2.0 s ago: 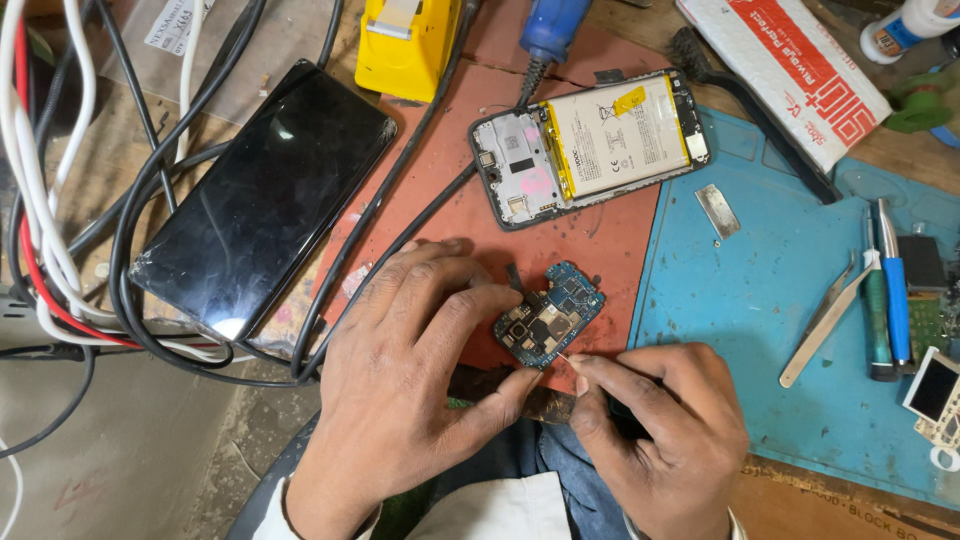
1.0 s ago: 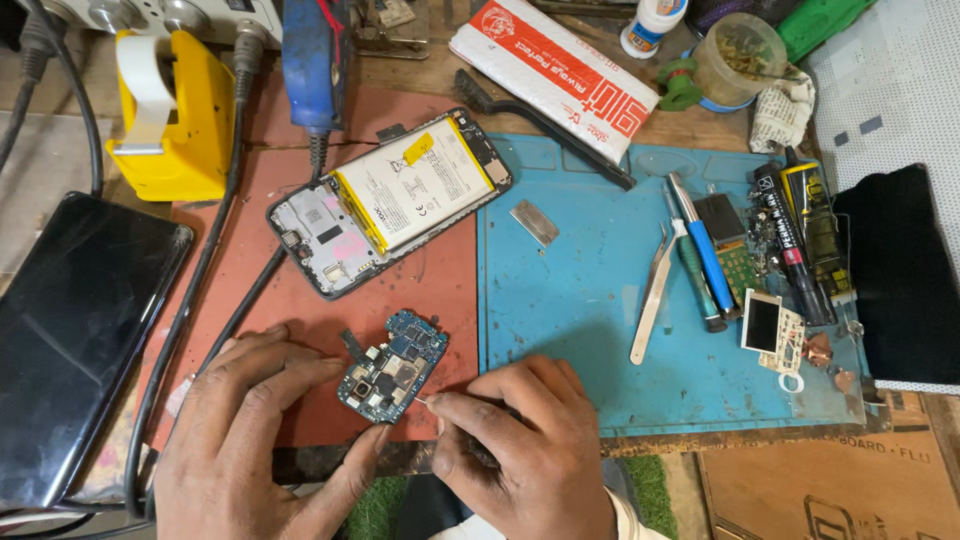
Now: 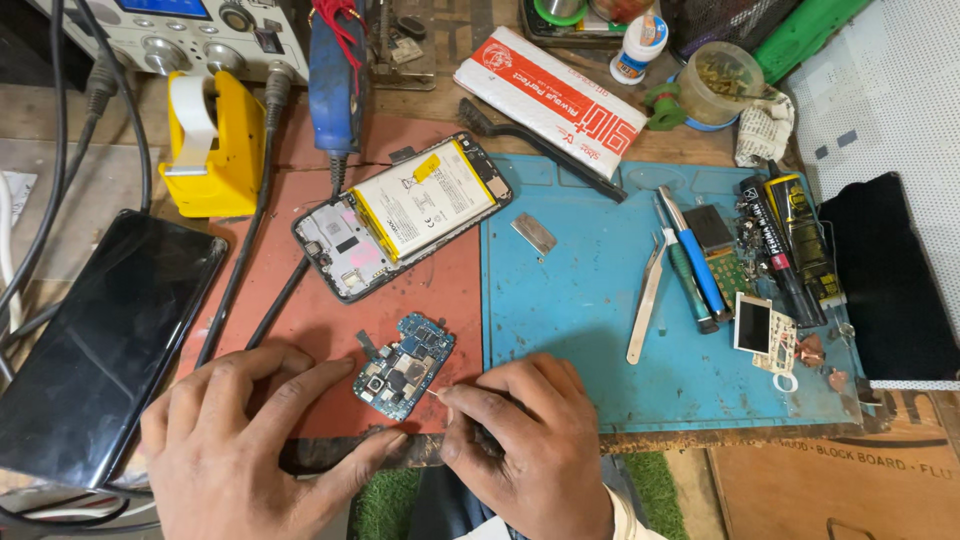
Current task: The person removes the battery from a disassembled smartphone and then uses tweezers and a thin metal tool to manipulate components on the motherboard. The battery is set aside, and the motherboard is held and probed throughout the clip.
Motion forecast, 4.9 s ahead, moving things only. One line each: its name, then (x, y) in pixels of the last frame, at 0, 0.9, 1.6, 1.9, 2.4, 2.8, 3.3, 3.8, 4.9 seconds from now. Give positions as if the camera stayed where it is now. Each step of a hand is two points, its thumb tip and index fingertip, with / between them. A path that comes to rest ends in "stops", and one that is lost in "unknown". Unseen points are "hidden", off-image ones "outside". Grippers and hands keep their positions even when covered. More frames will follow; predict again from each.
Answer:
thin metal tool: (432, 391) (441, 388) (438, 394) (425, 399) (412, 406) (411, 403) (422, 397) stops
blue phone motherboard: (405, 366) (412, 364) (410, 366) (403, 370) (378, 376) (380, 375) (394, 370) (402, 367) (402, 368)
left hand: (394, 444)/(340, 365) (391, 428)/(358, 370) (389, 429)/(356, 370) (365, 436)/(333, 376) (327, 445)/(300, 383) (333, 435)/(305, 375) (356, 435)/(322, 386) (369, 436)/(339, 371) (367, 437)/(335, 375)
right hand: (457, 414)/(452, 388) (464, 409)/(459, 380) (462, 418)/(455, 386) (449, 424)/(443, 399) (431, 440)/(429, 410) (430, 448)/(429, 408) (441, 430)/(439, 396) (444, 430)/(441, 394) (441, 437)/(441, 397)

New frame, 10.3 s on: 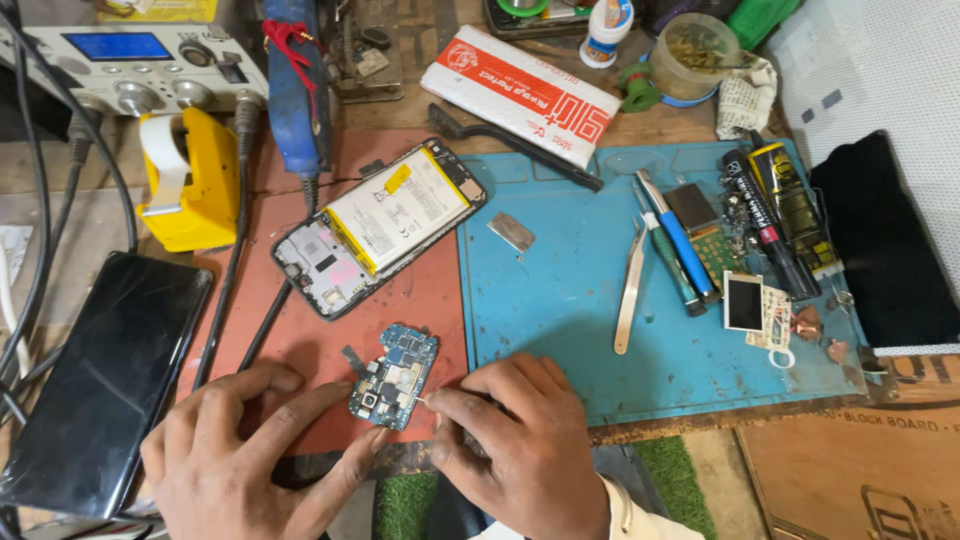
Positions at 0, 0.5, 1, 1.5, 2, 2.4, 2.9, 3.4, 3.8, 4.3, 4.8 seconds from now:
left hand: (366, 439)/(328, 393) (349, 442)/(314, 391) (361, 436)/(324, 385) (382, 432)/(345, 377) (385, 433)/(345, 376) stops

